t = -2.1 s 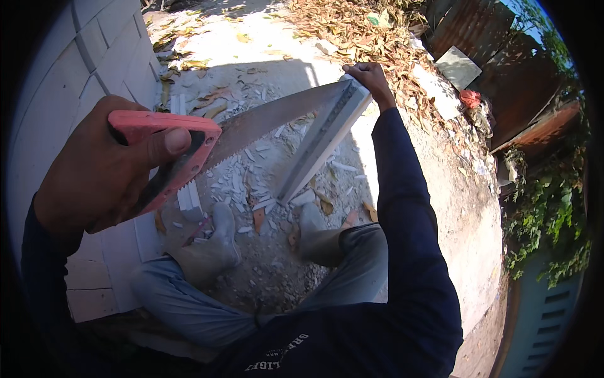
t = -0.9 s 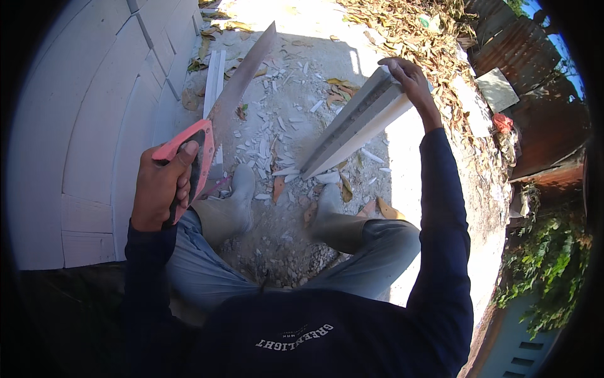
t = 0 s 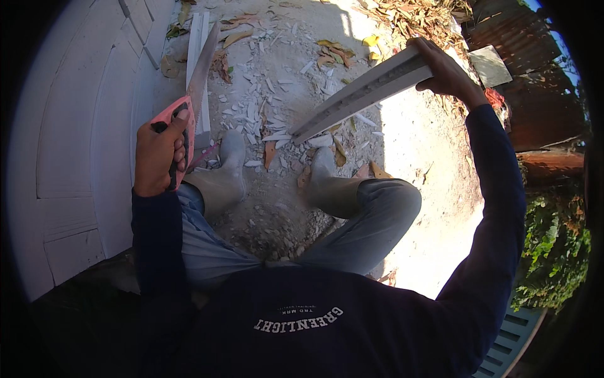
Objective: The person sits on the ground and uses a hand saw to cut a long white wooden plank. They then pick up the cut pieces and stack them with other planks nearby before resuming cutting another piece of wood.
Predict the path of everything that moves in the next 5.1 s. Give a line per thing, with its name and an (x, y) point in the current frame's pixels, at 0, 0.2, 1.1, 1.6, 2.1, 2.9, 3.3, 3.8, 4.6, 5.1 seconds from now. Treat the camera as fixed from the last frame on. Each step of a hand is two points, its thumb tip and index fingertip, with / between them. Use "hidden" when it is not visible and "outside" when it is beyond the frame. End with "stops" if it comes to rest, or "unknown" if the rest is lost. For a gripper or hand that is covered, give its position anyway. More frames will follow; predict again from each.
hand saw with pink handle: (192, 102) (206, 97) (213, 101) (202, 110) (226, 80) (229, 134) (251, 136) stops
grooved white plank: (363, 93) (370, 99) (390, 116) (365, 156) (361, 138) (358, 132) (364, 149) (361, 155) (438, 134) (401, 13)
grooved white plank: (196, 66) (196, 66) (196, 66) (196, 66) (196, 66) (196, 66) (206, 81) (203, 79) (226, 128) outside
left hand: (186, 110)/(183, 126) (194, 112)/(189, 129) (201, 113)/(191, 135) (186, 115)/(180, 131) (210, 101)/(200, 103) (226, 183)/(220, 185) (206, 76)/(180, 65) (199, 87)/(172, 83) (249, 197)/(196, 203) (263, 0)/(203, 11)
right hand: (422, 83)/(408, 43) (427, 92)/(408, 54) (375, 123)/(365, 106) (380, 191)/(392, 179) (381, 183)/(388, 177) (374, 179)/(390, 164) (374, 178)/(389, 157) (372, 179)/(385, 169) (457, 166)/(466, 156) (421, 28)/(431, 32)

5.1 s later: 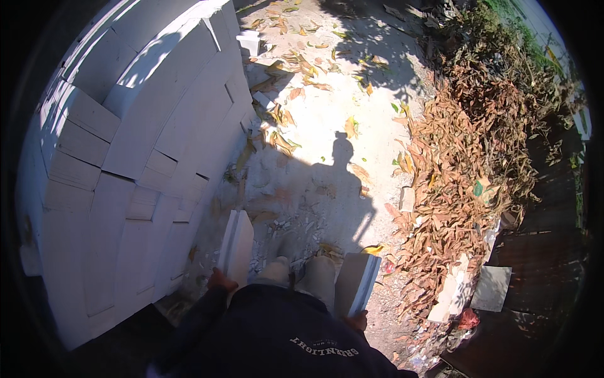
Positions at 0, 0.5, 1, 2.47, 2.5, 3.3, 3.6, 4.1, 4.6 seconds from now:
grooved white plank: (357, 288) (387, 196) (385, 130) (307, 45) (306, 45) (294, 46) stops
grooved white plank: (235, 252) (270, 174) (283, 150) (261, 51) (260, 51) (252, 51) (252, 55) (249, 50) (249, 50)
left hand: (235, 285)/(212, 268) (278, 202)/(248, 191) (297, 169)/(268, 173) (270, 50)/(257, 57) (269, 49)/(257, 56) (247, 48)/(245, 53) (248, 53)/(239, 60) (262, 53)/(250, 59) (278, 62)/(269, 69)
right hand: (340, 316)/(364, 312) (382, 218)/(399, 215) (389, 143)/(400, 144) (296, 37)/(302, 33) (295, 37)/(300, 33) (291, 41)/(295, 37) stops

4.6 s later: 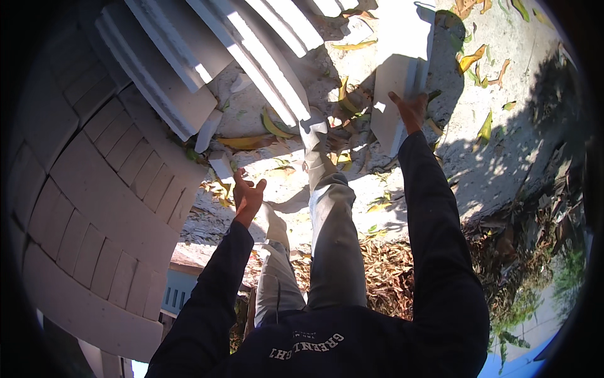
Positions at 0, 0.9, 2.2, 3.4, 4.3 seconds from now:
left hand: (264, 181)/(243, 169) (268, 171)/(263, 167) (264, 281)/(264, 280) (179, 297)/(178, 295) (109, 313)/(108, 309)
right hand: (391, 94)/(419, 93) (380, 107)/(408, 97) (318, 245)/(323, 237) outside (91, 349)/(75, 337)

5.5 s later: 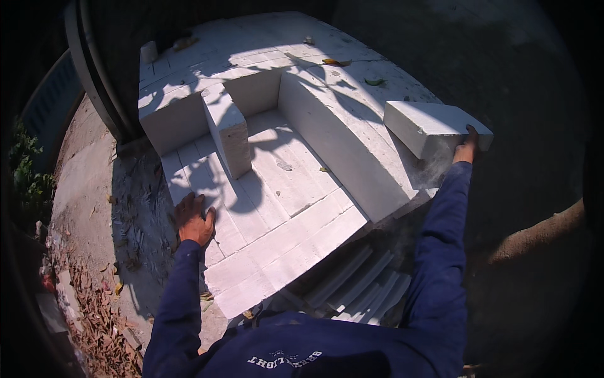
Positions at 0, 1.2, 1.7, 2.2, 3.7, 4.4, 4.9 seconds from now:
short white block: (226, 128) (226, 128) (248, 122) (436, 84) (457, 134) stops
long plain white block: (344, 146) (344, 146) (344, 146) (344, 146) (344, 146) (333, 149) (331, 184)
right hand: (470, 127)/(476, 127) (236, 103)/(264, 75) (255, 106)/(279, 82) (462, 82)/(471, 94) (340, 129)/(357, 96) (335, 124)/(351, 100) (346, 165)/(350, 117)

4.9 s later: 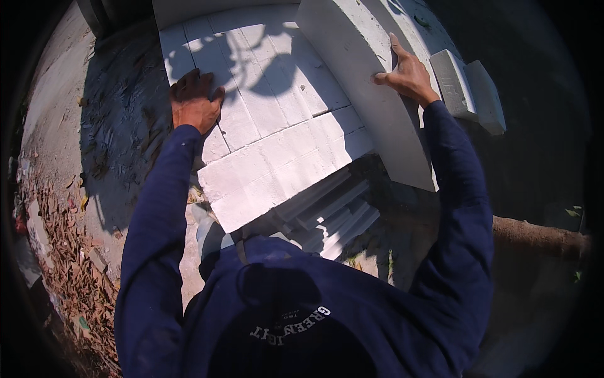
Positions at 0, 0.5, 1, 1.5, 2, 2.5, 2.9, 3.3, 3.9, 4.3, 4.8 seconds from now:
long plain white block: (377, 93) (366, 252) (270, 317) (244, 313) (266, 316) (281, 305) (269, 299) (268, 304) (280, 317) (266, 305) (223, 275)
long plain white block: (299, 186) (299, 186) (299, 186) (299, 186) (299, 186) (316, 187) (331, 192) (330, 194) (230, 269) (155, 274) (134, 298)
left hand: (219, 89)/(210, 74) (225, 84)/(215, 71) (281, 134)/(274, 101) (300, 158)/(315, 117) (300, 163)/(315, 126) (307, 170)/(309, 139) (314, 175)/(312, 150) (312, 177)/(316, 150) (203, 279)/(200, 254) (150, 294)/(142, 278) (142, 322)/(132, 317)
right hand: (382, 81)/(397, 38) (364, 274)/(417, 250) (253, 331)/(279, 334) (227, 325)/(246, 333) (248, 325)/(269, 331) (257, 321)/(280, 325) (245, 317)/(267, 323) (242, 323)/(263, 328) (256, 335)/(280, 340) (255, 327)/(276, 328) (227, 300)/(246, 289)

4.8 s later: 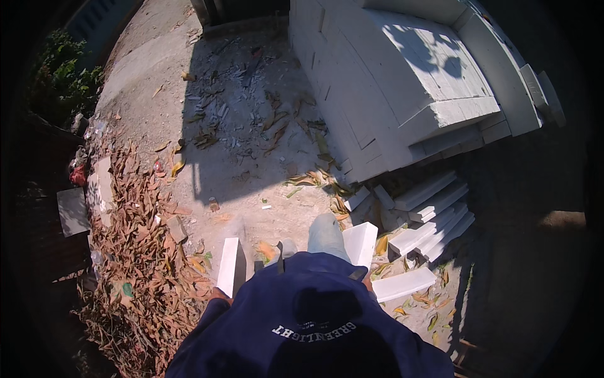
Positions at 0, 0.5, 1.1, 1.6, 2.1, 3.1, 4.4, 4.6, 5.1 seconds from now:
long plain white block: (360, 249) (310, 156) (248, 55) (239, 30) (246, 30) (243, 33) (237, 8) (237, 8) hidden
long plain white block: (231, 270) (228, 232) (187, 150) (183, 92) (211, 60) (221, 70) (216, 63) stops
left hand: (233, 298)/(219, 292) (237, 270)/(222, 272) (202, 185)/(186, 190) (187, 121)/(175, 122) (212, 82)/(202, 82) (227, 90)/(217, 96) (206, 81)/(205, 85) (206, 59)/(205, 63) (224, 47)/(225, 52)
right hand: (357, 276)/(378, 265) (340, 211)/(355, 193) (296, 115)/(315, 94) (272, 90)/(293, 78) (272, 70)/(287, 62) (268, 69)/(284, 62) (276, 43)/(277, 43) (266, 29)/(268, 31) (248, 7)/(248, 8)

